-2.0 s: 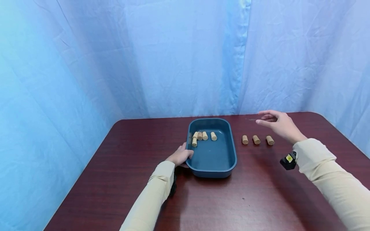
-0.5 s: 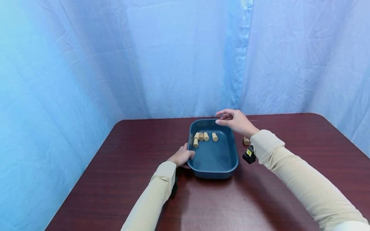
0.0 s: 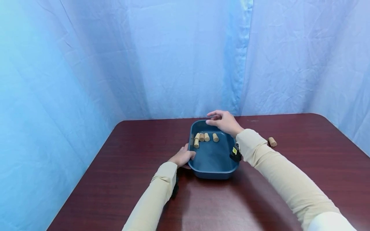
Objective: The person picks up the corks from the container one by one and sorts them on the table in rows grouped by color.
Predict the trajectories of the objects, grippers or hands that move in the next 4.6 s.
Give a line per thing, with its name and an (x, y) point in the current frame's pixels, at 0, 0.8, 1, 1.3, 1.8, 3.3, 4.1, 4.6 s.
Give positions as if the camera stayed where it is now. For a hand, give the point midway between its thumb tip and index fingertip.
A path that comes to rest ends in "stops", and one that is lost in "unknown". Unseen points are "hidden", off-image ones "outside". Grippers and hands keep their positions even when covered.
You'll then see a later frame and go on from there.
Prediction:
darker tan cork: (202, 137) (202, 137) (202, 137) (202, 137) (202, 137) (203, 134) (206, 123) (212, 120)
right hand: (210, 119) (205, 127) (205, 129) (205, 131) (205, 134) (205, 132) (209, 123) (214, 120)

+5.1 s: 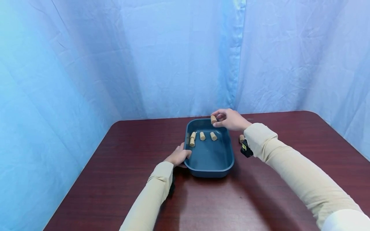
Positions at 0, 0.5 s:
darker tan cork: (213, 119) (226, 119)
right hand: (215, 120) (227, 119)

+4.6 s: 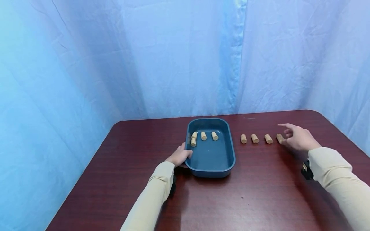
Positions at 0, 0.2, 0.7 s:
right hand: (281, 133) (274, 126) (254, 121)

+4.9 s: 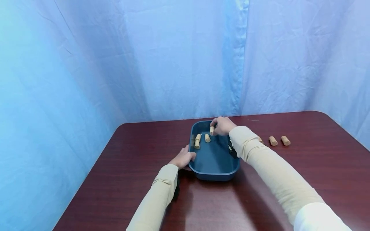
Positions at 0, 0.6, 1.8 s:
pale cork: (212, 131) (218, 125) (242, 132)
right hand: (214, 130) (220, 124) (242, 131)

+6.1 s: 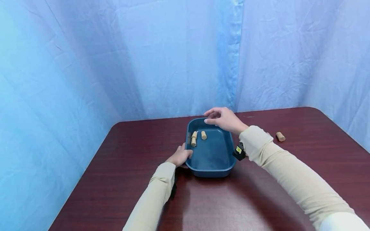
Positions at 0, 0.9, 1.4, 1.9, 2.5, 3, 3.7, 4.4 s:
pale cork: (204, 135) (204, 135) (204, 135) (203, 135) (204, 136) (203, 136) (203, 133) (205, 123)
right hand: (208, 118) (204, 127) (205, 130) (205, 133) (206, 134) (205, 135) (205, 132) (207, 123)

